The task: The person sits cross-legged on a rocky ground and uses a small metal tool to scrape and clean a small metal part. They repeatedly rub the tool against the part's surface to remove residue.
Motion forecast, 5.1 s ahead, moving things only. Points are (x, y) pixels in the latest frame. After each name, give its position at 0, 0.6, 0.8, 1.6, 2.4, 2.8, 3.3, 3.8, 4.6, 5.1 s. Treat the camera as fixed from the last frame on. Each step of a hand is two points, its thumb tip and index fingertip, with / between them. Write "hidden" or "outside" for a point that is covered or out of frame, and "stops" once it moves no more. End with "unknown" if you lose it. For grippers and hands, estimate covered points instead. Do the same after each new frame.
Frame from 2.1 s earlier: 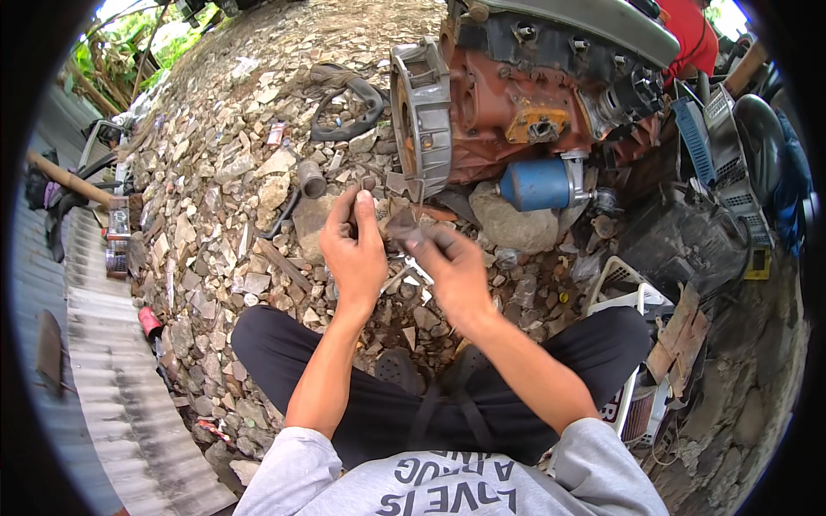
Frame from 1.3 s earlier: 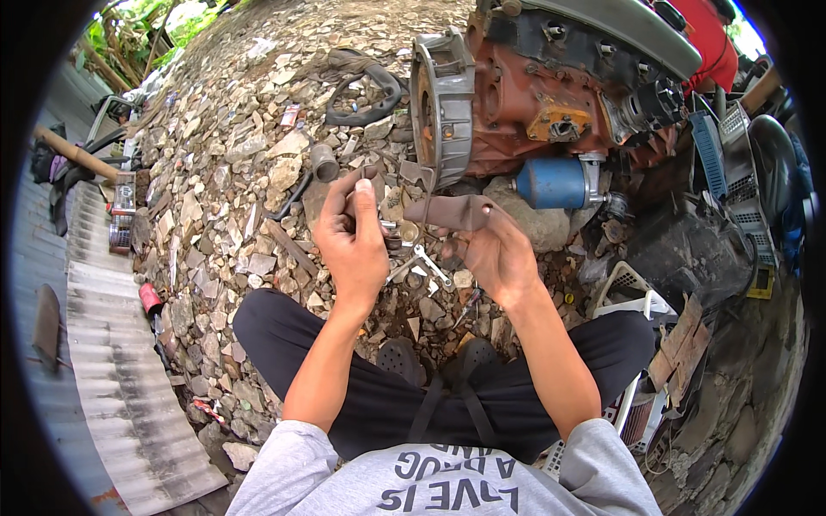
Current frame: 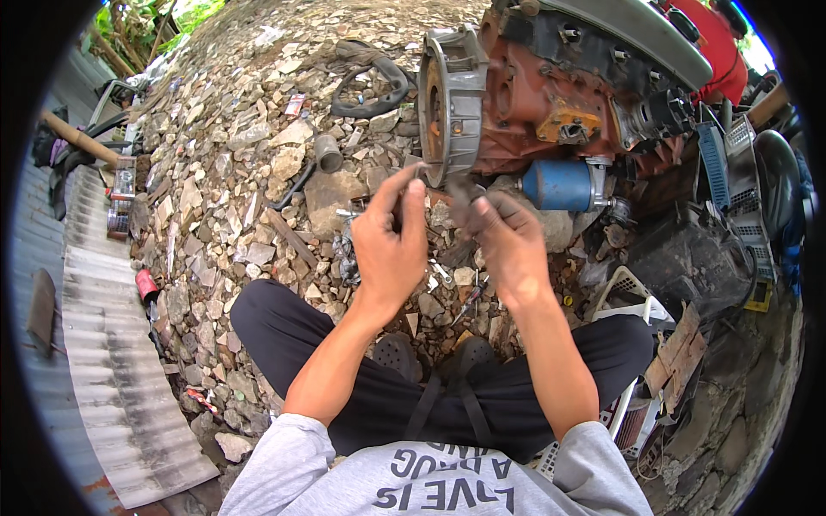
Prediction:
brown sandpaper piece: (465, 201) (476, 193) (432, 222) (475, 177) (424, 221) (480, 191) (479, 201) (433, 223) (472, 208) (502, 199)
U-shaped metal wire clamp with knob: (398, 217) (421, 215) (421, 206) (429, 202) (424, 217) (421, 233) (397, 236) (403, 228) (443, 223) (426, 234)
left hand: (417, 188)/(417, 173) (421, 177)/(434, 176) (418, 167)/(430, 164) (419, 172)/(422, 167) (413, 175)/(423, 172) (420, 174)/(433, 182) (394, 175)/(414, 180) (378, 178)/(397, 186) (436, 199)/(454, 202) (401, 185)/(432, 198)
right hand: (474, 200)/(458, 204) (485, 184)/(469, 194) (445, 226)/(436, 226) (484, 171)/(473, 191) (439, 222)/(429, 234) (486, 193)/(472, 202) (489, 196)/(482, 201) (445, 221)/(432, 229) (487, 197)/(474, 223) (517, 189)/(499, 202)

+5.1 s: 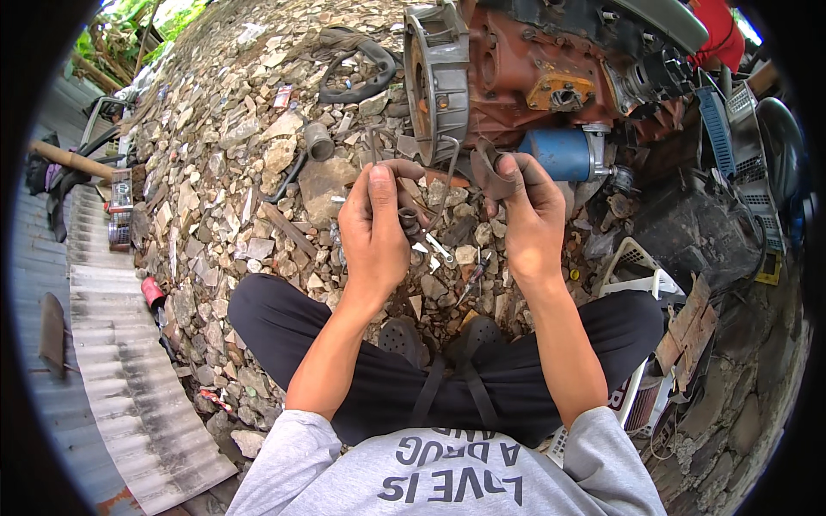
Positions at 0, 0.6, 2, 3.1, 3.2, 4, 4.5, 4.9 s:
brown sandpaper piece: (489, 172) (486, 218) (449, 234) (435, 240) (434, 241) (444, 244) (447, 256) (451, 245)
U-shaped metal wire clamp with knob: (410, 214) (398, 212) (406, 208) (396, 215) (395, 215) (401, 226) (387, 231) (411, 230)
left hand: (378, 165)/(415, 176) (367, 155)/(415, 168) (368, 182)/(412, 198) (349, 161)/(398, 202) (350, 161)/(398, 202) (355, 184)/(408, 222) (342, 182)/(394, 228) (368, 188)/(418, 230)
right hand: (505, 159)/(487, 175) (480, 182)/(470, 171) (422, 229)/(435, 214) (420, 228)/(423, 213) (419, 228)/(423, 213) (423, 237)/(433, 221) (426, 242)/(438, 228) (418, 235)/(432, 217)

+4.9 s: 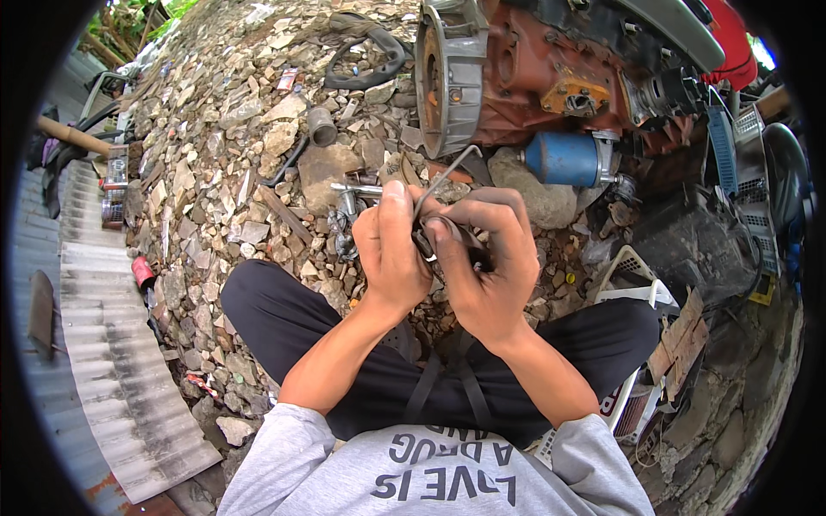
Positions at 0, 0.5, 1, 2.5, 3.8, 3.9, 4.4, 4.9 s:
brown sandpaper piece: (465, 244) (460, 232) (450, 231) (457, 234) (504, 197) (491, 202) (488, 204) (458, 199)
U-shaped metal wire clamp with knob: (425, 224) (425, 214) (417, 204) (417, 211) (402, 195) stops
left hand: (384, 178)/(430, 225) (404, 173)/(438, 212) (385, 166)/(428, 200) (387, 165)/(422, 199) (369, 146)/(401, 191) (371, 146)/(406, 193) (371, 149)/(416, 193) (345, 154)/(413, 192)
right hand: (431, 230)/(448, 213) (438, 215)/(452, 205) (428, 214)/(446, 205) (432, 222)/(448, 210) (491, 194)/(496, 159) (487, 194)/(481, 175) (518, 171)/(489, 170) (459, 197)/(458, 188)

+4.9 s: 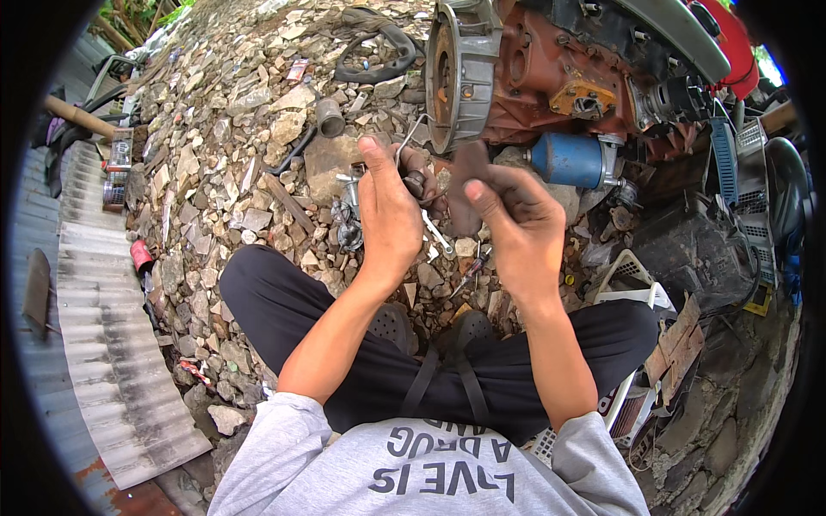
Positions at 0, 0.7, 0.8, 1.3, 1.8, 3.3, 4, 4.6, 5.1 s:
brown sandpaper piece: (467, 187) (451, 196) (450, 194) (449, 183) (450, 185) (470, 174) (444, 201) (457, 195) (453, 208)
U-shaped metal wire clamp with knob: (413, 181) (421, 187) (424, 188) (437, 192) (437, 188) (427, 194) (420, 193) (419, 187) (427, 193)
left hand: (359, 137)/(423, 179) (378, 139)/(429, 193) (384, 139)/(432, 191) (413, 149)/(447, 182) (419, 153)/(449, 181) (419, 155)/(437, 194) (402, 154)/(435, 181) (403, 150)/(435, 182) (410, 145)/(437, 182)
right hand: (469, 185)/(467, 177) (450, 205)/(454, 190) (449, 205)/(457, 191) (450, 197)/(463, 190) (449, 194)/(462, 187) (473, 189)/(479, 181) (444, 214)/(454, 200) (458, 201)/(458, 178) (448, 212)/(452, 188)

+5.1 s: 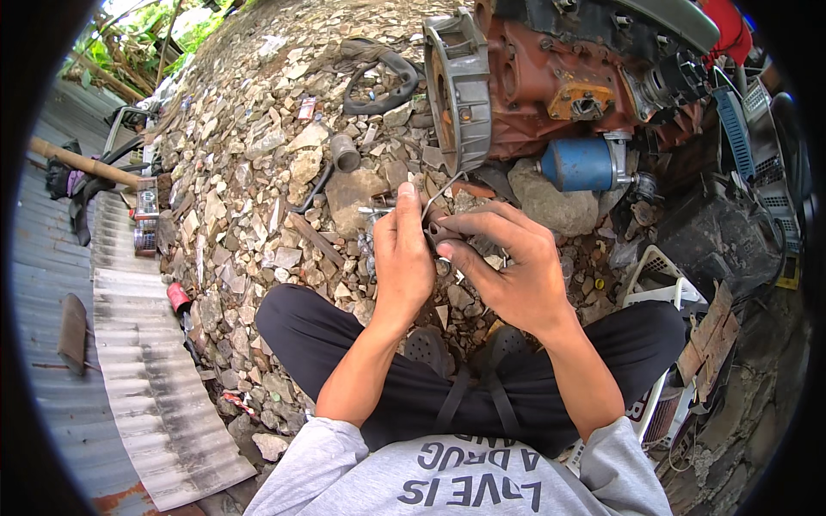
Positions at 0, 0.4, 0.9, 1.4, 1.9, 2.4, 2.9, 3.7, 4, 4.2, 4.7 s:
brown sandpaper piece: (454, 240) (465, 245) (462, 241) (463, 228) (453, 233) (457, 232) (453, 229) (474, 219) (459, 231) (456, 236) (473, 247)
left hand: (407, 185)/(440, 215) (413, 187)/(442, 216) (410, 192)/(439, 221) (419, 191)/(453, 218) (407, 188)/(439, 213) (422, 197)/(448, 220) (424, 196)/(452, 212) (396, 183)/(422, 231) (395, 183)/(423, 230) (397, 180)/(432, 225) (417, 186)/(443, 221)
right hand: (450, 245)/(451, 221) (458, 240)/(460, 227) (450, 237)/(458, 225) (455, 230)/(457, 219) (453, 234)/(460, 219) (452, 231)/(460, 224) (448, 229)/(459, 224) (475, 230)/(481, 215) (463, 239)/(469, 228) (458, 242)/(465, 232) (461, 234)/(470, 225)

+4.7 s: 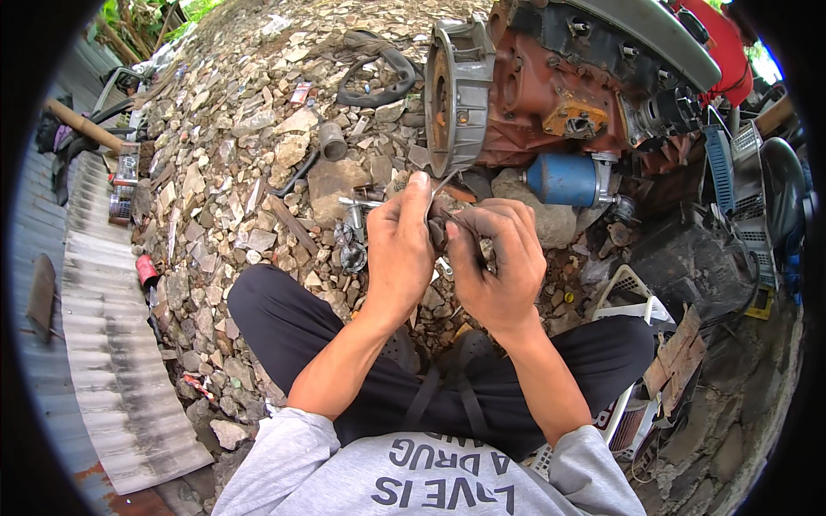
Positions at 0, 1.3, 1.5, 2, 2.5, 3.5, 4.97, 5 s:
brown sandpaper piece: (465, 241) (464, 241) (465, 233) (463, 242) (513, 229) (467, 239) (441, 248) (441, 244)
U-shaped metal wire clamp with knob: (435, 223) (433, 230) (435, 232) (427, 229) (413, 228) (434, 240) (410, 234) (410, 238)
left hand: (416, 176)/(436, 214) (420, 180)/(444, 207) (429, 181)/(445, 212) (425, 176)/(435, 208) (408, 174)/(410, 229) (421, 187)/(442, 207) (396, 180)/(421, 213) (398, 181)/(424, 212)
right hand: (454, 229)/(465, 219) (452, 228)/(461, 217) (451, 224)/(462, 211) (448, 229)/(459, 218) (513, 207)/(521, 193) (444, 229)/(455, 218) (428, 239)/(437, 228) (429, 232)/(438, 223)

